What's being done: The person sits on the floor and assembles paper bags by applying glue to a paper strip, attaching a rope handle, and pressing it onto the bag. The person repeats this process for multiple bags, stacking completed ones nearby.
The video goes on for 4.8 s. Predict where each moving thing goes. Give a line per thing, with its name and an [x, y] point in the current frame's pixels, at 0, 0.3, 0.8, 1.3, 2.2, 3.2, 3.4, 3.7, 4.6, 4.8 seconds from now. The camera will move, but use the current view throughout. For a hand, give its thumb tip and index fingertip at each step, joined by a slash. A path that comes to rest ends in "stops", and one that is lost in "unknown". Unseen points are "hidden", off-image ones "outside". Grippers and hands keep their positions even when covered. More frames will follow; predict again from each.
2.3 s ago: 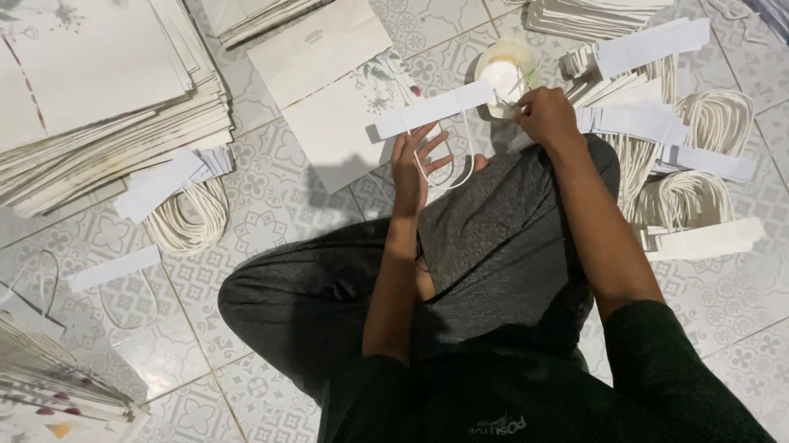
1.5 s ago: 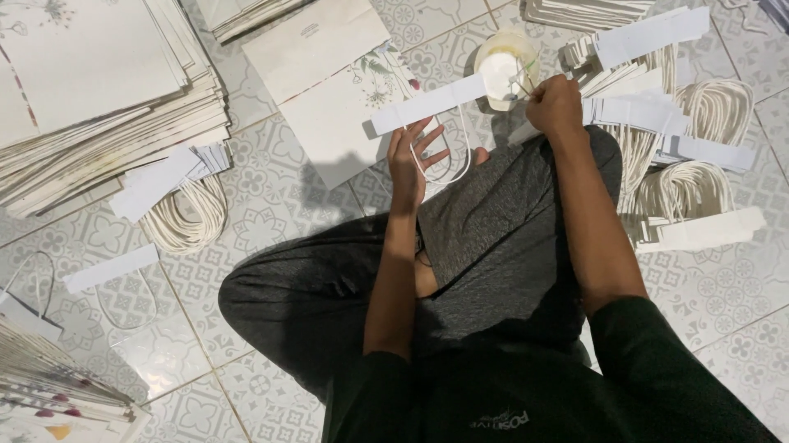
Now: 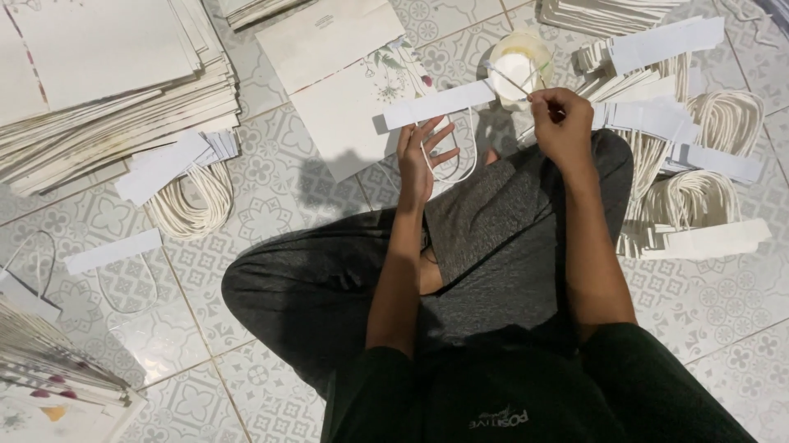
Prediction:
thin glue brush with blue tip: [513, 84] [448, 111] [450, 117] [486, 103] [485, 107] [474, 113] [492, 105] [474, 114] [436, 126] [439, 125]
left hand: [417, 125]/[427, 116] [419, 124]/[427, 118] [423, 124]/[428, 125] [420, 124]/[430, 124] [417, 125]/[427, 127] [409, 130]/[418, 127] [410, 127]/[418, 126] [414, 126]/[422, 125] [430, 127]/[442, 125] [428, 127]/[439, 126]
right hand: [542, 101]/[532, 100] [482, 123]/[475, 122] [480, 125]/[474, 123] [514, 116]/[510, 114] [513, 122]/[508, 119] [500, 130]/[491, 125] [516, 124]/[510, 119] [498, 130]/[490, 125] [465, 136]/[456, 136] [466, 134]/[459, 135]

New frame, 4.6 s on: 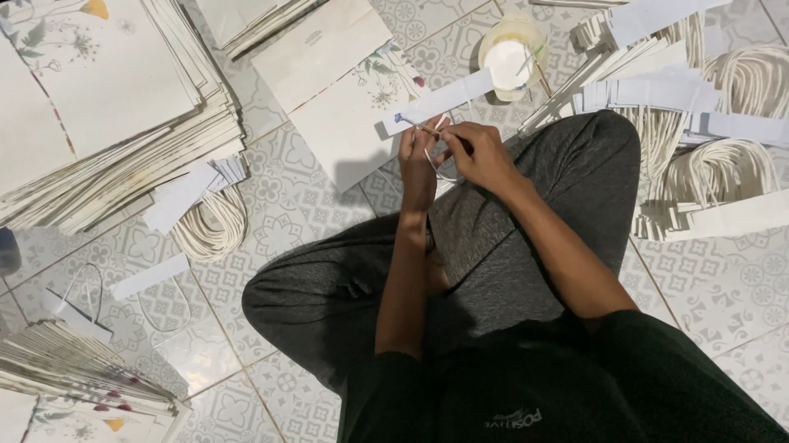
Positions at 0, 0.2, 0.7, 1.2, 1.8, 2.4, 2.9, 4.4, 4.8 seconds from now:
white paper strip with rope handle: [438, 102] [436, 101] [439, 103] [424, 103] [418, 99] [425, 81] [425, 87] [485, 57] [477, 57]
thin glue brush with blue tip: [420, 127] [424, 125] [422, 127] [483, 92] [516, 83] [499, 86] stops
floral paper bag: [341, 89] [341, 89] [341, 89] [341, 89] [341, 89] [341, 89] [340, 93] [366, 91] [359, 84]
left hand: [417, 128]/[430, 124] [415, 127]/[427, 124] [416, 128]/[428, 130] [402, 128]/[414, 130] [397, 131]/[407, 133] [341, 152]/[320, 159] [339, 166]/[333, 179] [351, 191]/[346, 154] [378, 168]/[358, 151]
right hand: [448, 135]/[440, 136] [449, 132]/[444, 133] [449, 134]/[443, 133] [501, 109]/[500, 109] [494, 113]/[500, 104] [427, 156]/[425, 147] [418, 161]/[418, 151] [458, 132]/[460, 126] [457, 131]/[455, 125]

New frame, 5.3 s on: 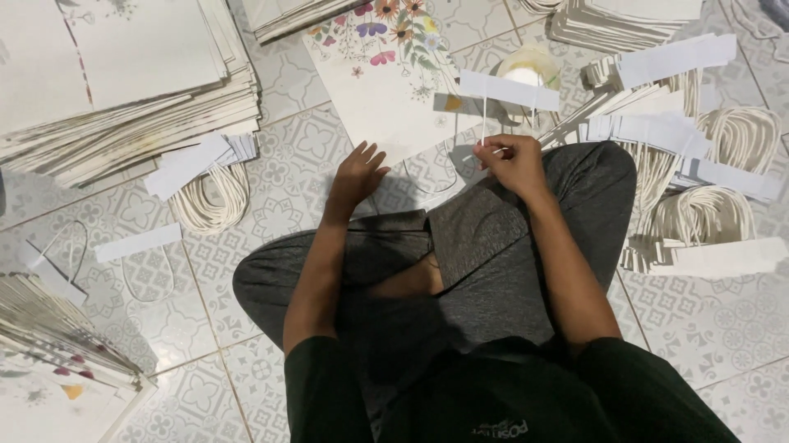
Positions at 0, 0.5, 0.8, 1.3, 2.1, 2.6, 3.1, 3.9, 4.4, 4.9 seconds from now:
white paper strip with rope handle: [509, 91] [520, 94] [473, 136] [432, 158] [418, 125] [417, 135] stops
left hand: [391, 169]/[385, 153] [375, 144]/[368, 148] [363, 138]/[360, 139] [361, 131]/[358, 131] [371, 133]/[368, 134] [379, 139]/[371, 141] [393, 160]/[379, 143] [391, 139]/[380, 150] [382, 137]/[379, 144] [384, 141]/[379, 147]
right hand: [481, 150]/[484, 145] [502, 156]/[504, 150] [493, 197]/[491, 194] [464, 221]/[468, 226] [430, 167]/[433, 167] [425, 176]/[428, 177] [460, 192]/[458, 175] [458, 158]/[459, 154] [456, 160]/[456, 157] [453, 158]/[453, 159]

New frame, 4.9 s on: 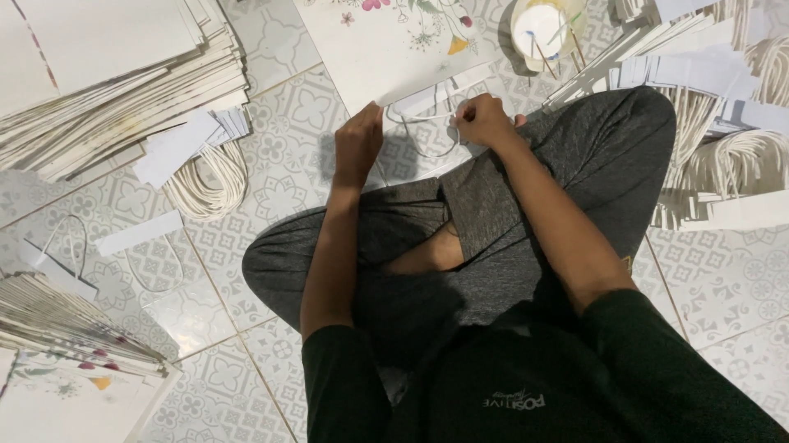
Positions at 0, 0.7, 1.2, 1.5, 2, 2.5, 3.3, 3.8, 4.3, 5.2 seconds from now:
white paper strip with rope handle: [423, 100] [416, 100] [418, 101] [418, 105] [418, 106] [424, 120] [431, 119] [429, 120] [425, 118] [420, 108]
left hand: [382, 109]/[377, 115] [378, 109]/[374, 110] [379, 110]/[375, 112] [381, 113]/[379, 115] [382, 115]/[378, 117] [399, 129]/[387, 119] [399, 130]/[405, 112] [398, 128]/[389, 113] [395, 119]/[389, 118] [391, 107]/[389, 110]
right hand: [460, 121]/[460, 121] [465, 128]/[464, 127] [466, 125]/[465, 124] [465, 124]/[464, 121] [463, 125]/[462, 121] [457, 124]/[463, 118] [450, 111]/[457, 103] [448, 110]/[454, 105] [468, 97]/[461, 97] [451, 114]/[453, 109]

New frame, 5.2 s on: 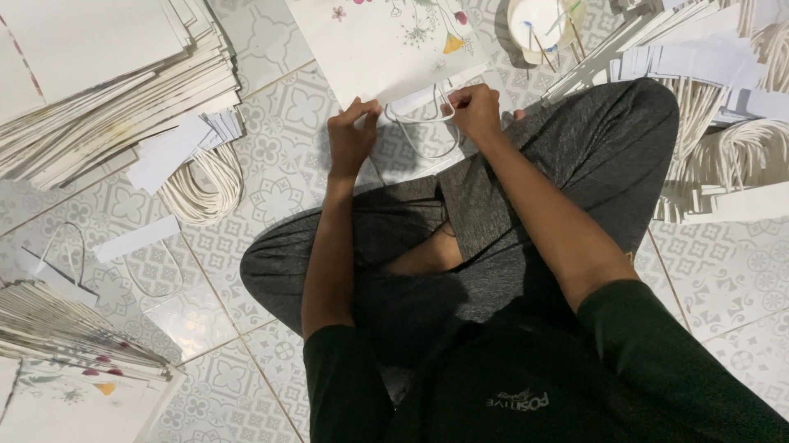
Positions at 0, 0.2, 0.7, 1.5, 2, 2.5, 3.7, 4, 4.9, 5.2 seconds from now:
white paper strip with rope handle: [415, 102] [415, 103] [424, 119] [426, 124] [426, 123] [428, 121] [413, 142] [413, 142] [422, 154] [430, 164]
floral paper bag: [385, 31] [385, 32] [388, 38] [384, 34] [384, 34] [384, 34] [384, 34] [384, 34] [371, 45] [380, 30]
left hand: [383, 103]/[381, 106] [381, 104]/[381, 107] [396, 125]/[392, 115] [435, 161]/[425, 156] [434, 160]/[426, 158] [427, 164]/[424, 154] [424, 160]/[383, 104] [424, 152]/[386, 104] [416, 155]/[391, 134] [404, 146]/[392, 133]
right hand: [447, 107]/[449, 102] [446, 109]/[449, 103] [448, 109]/[456, 101] [455, 115]/[456, 115] [455, 115]/[453, 112] [452, 112]/[452, 107] [411, 123]/[408, 93] [436, 103]/[437, 74] [446, 82]/[466, 64] [453, 66]/[468, 42]

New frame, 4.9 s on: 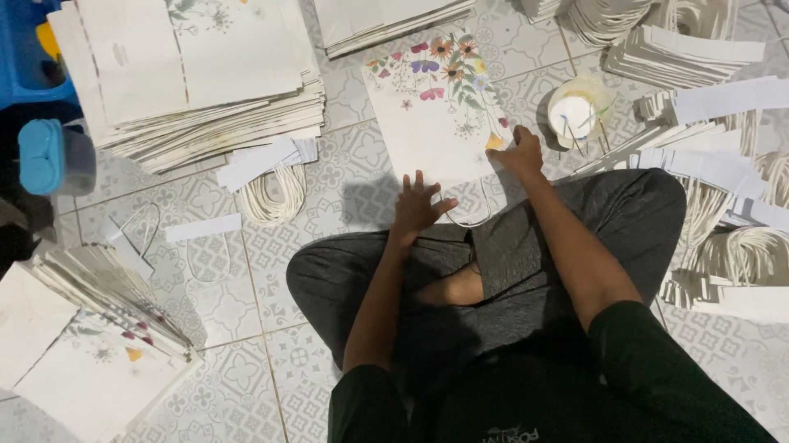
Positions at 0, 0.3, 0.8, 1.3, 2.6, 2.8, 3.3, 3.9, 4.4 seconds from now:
white paper strip with rope handle: [466, 202] [474, 208] [536, 142] [514, 136] hidden hidden hidden hidden hidden
floral paper bag: [438, 111] [450, 99] [415, 146] [423, 176] outside outside outside stops
floral paper bag: [197, 43] [197, 43] [197, 43] [197, 43] [197, 43] [197, 43] [197, 43] [197, 43] [208, 107]
left hand: [457, 204]/[438, 185] [450, 194]/[440, 183] [377, 237]/[368, 203] [407, 223]/[393, 220] [352, 62]/[351, 65] [349, 59]/[348, 61] [358, 75]/[347, 71] [401, 207]/[393, 203] [345, 182]/[332, 174]
right hand: [492, 153]/[513, 141] [503, 138]/[519, 123] [497, 185]/[486, 192] [504, 183]/[514, 172] outside outside [482, 32]/[491, 4] [310, 123]/[300, 103] [305, 127]/[307, 130]

